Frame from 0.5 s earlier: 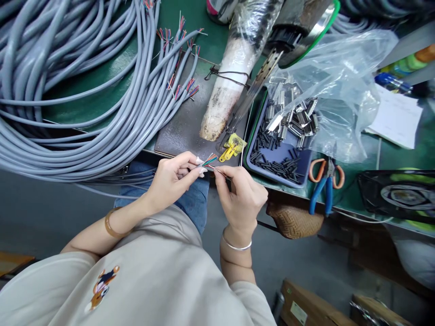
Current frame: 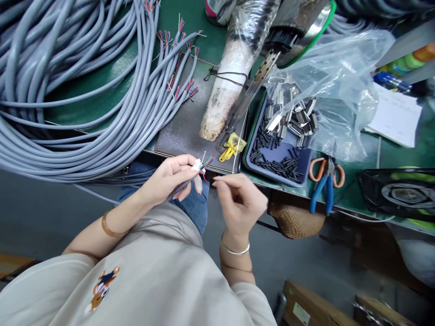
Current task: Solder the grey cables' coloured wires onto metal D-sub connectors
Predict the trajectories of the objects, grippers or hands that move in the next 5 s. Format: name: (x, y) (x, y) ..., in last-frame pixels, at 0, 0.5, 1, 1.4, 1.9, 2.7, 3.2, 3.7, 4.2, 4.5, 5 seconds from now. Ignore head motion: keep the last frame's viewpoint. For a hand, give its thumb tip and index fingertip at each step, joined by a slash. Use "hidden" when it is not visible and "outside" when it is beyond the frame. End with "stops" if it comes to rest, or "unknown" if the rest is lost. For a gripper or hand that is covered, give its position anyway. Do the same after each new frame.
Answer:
thin silver solder wire: (236, 156) (236, 148) (236, 148) (237, 149) (237, 149) (236, 153) (238, 165) (241, 156) (240, 153) stops
left hand: (207, 167)/(199, 173) (217, 175)/(201, 173) (218, 175)/(203, 175) (216, 173)/(203, 174) (214, 175)/(202, 173) (212, 175)/(203, 174) (206, 176)/(202, 174) (218, 180)/(204, 173) (216, 183)/(202, 180) (218, 186)/(200, 182) (217, 184)/(200, 183)
right hand: (214, 180)/(211, 181) (215, 172)/(212, 172) (215, 171)/(213, 173) (216, 170)/(213, 175) (215, 173)/(213, 177) (213, 178)/(214, 184) (204, 185)/(203, 186) (219, 180)/(220, 176) (221, 176)/(218, 174) (218, 177)/(215, 175) (217, 181)/(213, 179)

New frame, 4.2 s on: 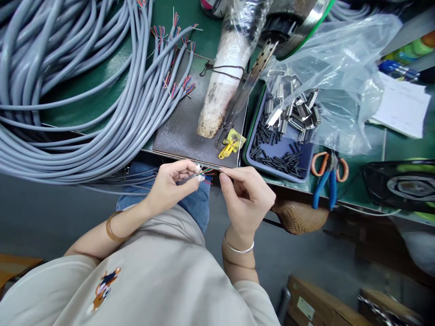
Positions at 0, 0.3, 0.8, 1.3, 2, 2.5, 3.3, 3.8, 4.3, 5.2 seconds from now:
grey cable with coloured wire ends: (196, 174) (196, 174) (196, 173) (195, 179) (196, 179) (195, 172) (188, 169) (192, 171) (204, 183) (204, 163)
thin silver solder wire: (239, 149) (237, 150) (236, 151) (234, 151) (234, 149) (235, 152) (230, 153) (257, 155) (260, 148) (266, 135)
left hand: (215, 181)/(200, 178) (217, 184)/(199, 180) (216, 182)/(199, 181) (212, 185)/(194, 188) (214, 188)/(196, 184) (209, 177)/(197, 177) (207, 175)/(186, 174) (206, 177)/(197, 180) (217, 192)/(202, 188) (224, 172)/(204, 168)
right hand: (221, 174)/(217, 171) (217, 174)/(214, 173) (217, 179)/(212, 177) (216, 179)/(210, 177) (212, 180)/(212, 184) (237, 173)/(233, 178) (203, 181)/(202, 173) (249, 191)/(245, 195) unknown

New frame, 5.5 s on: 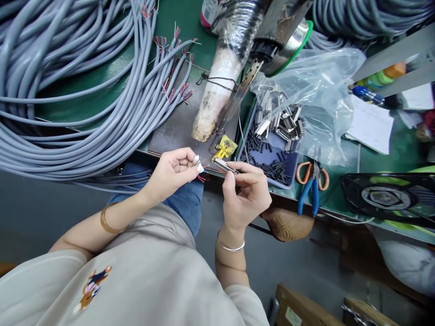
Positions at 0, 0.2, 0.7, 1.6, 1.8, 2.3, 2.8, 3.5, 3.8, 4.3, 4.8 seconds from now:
grey cable with coloured wire ends: (195, 164) (196, 160) (193, 154) stops
metal D-sub connector: (224, 166) (216, 159) (214, 155) (214, 155) (215, 154) (215, 153) (215, 153) (214, 153) (215, 152) (212, 155) (215, 152)
thin silver solder wire: (243, 140) (238, 143) (234, 135) (233, 136) (232, 136) stops
left hand: (212, 172)/(196, 170) (209, 165)/(198, 166) (209, 159)/(196, 161) (208, 160)/(200, 161) (207, 158)/(202, 160) (210, 157)/(203, 159) (209, 158)/(203, 159) (210, 156)/(202, 160) (208, 154)/(203, 159) (206, 158)/(200, 162) (205, 153)/(201, 160)
right hand: (227, 172)/(227, 179) (219, 172)/(218, 171) (215, 165)/(216, 171) (215, 163)/(216, 169) (214, 162)/(214, 166) (214, 161)/(215, 166) (214, 161)/(215, 167) (213, 160)/(214, 165) (213, 159)/(213, 164) (212, 162)/(214, 166) (210, 157)/(212, 162)

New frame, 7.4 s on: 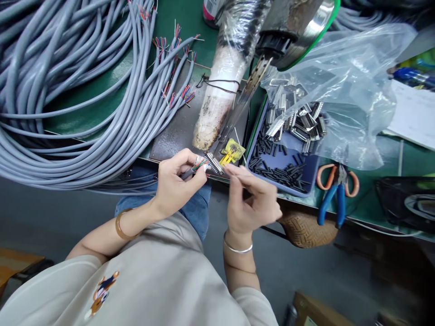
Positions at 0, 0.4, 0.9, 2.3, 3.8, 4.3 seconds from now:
metal D-sub connector: (213, 164) (218, 159) (213, 161) (208, 170) (215, 158) (217, 156)
thin silver solder wire: (241, 148) (232, 146) (233, 146) (240, 152) (239, 146) (235, 144)
left hand: (207, 168)/(201, 172) (208, 162)/(206, 169) (206, 165)/(203, 171) (207, 178)/(202, 173) (206, 163)/(204, 167) (207, 163)/(204, 166)
right hand: (233, 175)/(239, 173) (217, 169)/(220, 172) (213, 173)/(215, 177) (211, 182)/(209, 174) (216, 169)/(217, 173) (214, 169)/(216, 173)

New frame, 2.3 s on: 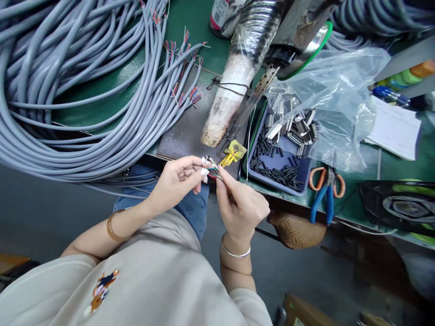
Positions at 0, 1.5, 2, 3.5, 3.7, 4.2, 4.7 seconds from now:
metal D-sub connector: (215, 167) (221, 155) (223, 153) (215, 166) (215, 162) (220, 156) (222, 155)
thin silver solder wire: (246, 149) (244, 144) (241, 142) (248, 158) (245, 152) (247, 145) (242, 141)
left hand: (215, 173)/(209, 169) (213, 159)/(212, 163) (215, 159)/(212, 163) (213, 171)/(203, 170) (213, 171)/(205, 171) (216, 159)/(208, 164) (215, 159)/(208, 164)
right hand: (217, 178)/(216, 169) (222, 166)/(223, 169) (220, 166)/(222, 169) (241, 184)/(247, 182) (219, 174)/(221, 177) (221, 165)/(224, 172) (219, 166)/(222, 172)

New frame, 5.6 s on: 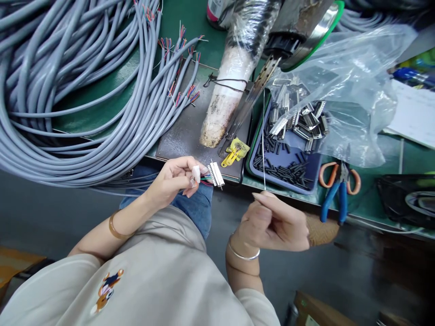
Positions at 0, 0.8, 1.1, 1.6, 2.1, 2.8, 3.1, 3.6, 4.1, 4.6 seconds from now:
grey cable with coloured wire ends: (196, 176) (200, 170) (201, 166) (201, 162) (202, 162) (200, 163) (200, 162) (202, 161) (209, 173) (201, 180)
metal D-sub connector: (216, 175) (217, 167) (216, 161) (219, 156) (223, 154) (219, 156) (219, 154) (221, 154) (228, 175) (220, 173)
thin silver solder wire: (264, 154) (249, 149) (244, 147) (247, 142) (244, 140) (245, 141) (242, 139) (241, 140) (246, 149) (251, 155)
left hand: (201, 185)/(196, 181) (221, 181)/(201, 175) (216, 171)/(201, 169) (217, 161)/(207, 165) (215, 160)/(209, 166) (216, 163)/(209, 165) (213, 159)/(207, 165) (215, 159)/(208, 166) (230, 176)/(214, 178) (213, 187)/(208, 184)

